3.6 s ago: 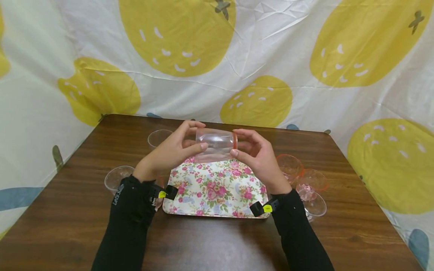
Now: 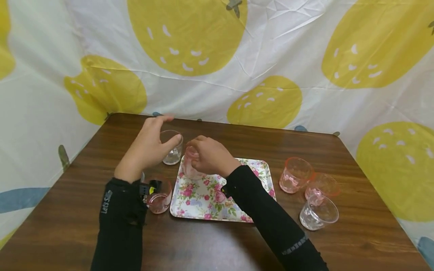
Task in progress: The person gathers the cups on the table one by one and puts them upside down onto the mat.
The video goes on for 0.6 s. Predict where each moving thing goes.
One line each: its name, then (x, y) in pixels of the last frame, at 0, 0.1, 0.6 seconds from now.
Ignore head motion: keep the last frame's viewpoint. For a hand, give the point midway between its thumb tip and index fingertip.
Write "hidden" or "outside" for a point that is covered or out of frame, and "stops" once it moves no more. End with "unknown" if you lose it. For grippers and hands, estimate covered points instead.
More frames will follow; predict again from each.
right hand: (189, 152) (189, 151) (211, 142)

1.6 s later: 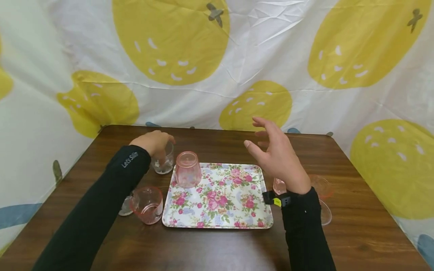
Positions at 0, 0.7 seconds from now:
clear plastic cup: (162, 157) (171, 135)
left hand: (169, 151) (175, 133)

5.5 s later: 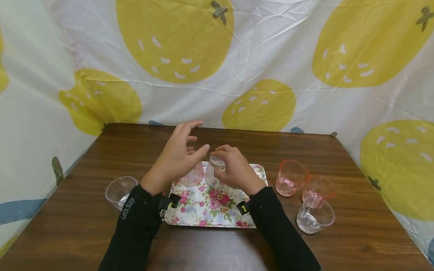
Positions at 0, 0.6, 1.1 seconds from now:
right hand: (210, 161) (211, 155) (248, 149)

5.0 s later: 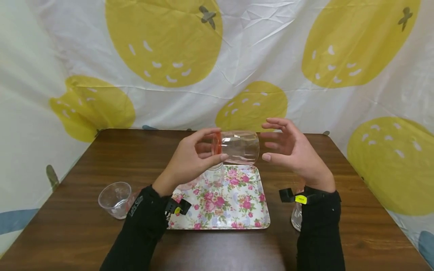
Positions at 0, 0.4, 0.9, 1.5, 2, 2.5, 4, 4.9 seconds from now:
pink cup with orange base: (237, 147) (239, 146) (244, 151) (242, 164) (239, 170) stops
left hand: (220, 143) (229, 141) (239, 143) (240, 157) (239, 163) (241, 164) (162, 196) (159, 198)
right hand: (258, 137) (263, 129) stops

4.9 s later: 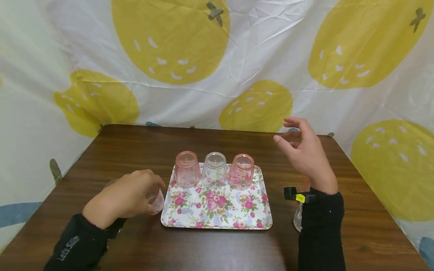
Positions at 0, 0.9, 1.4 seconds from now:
pink translucent cup: (151, 200) (194, 151) (212, 147)
left hand: (162, 196) (190, 150) (204, 145)
right hand: (272, 128) (251, 133) (234, 139)

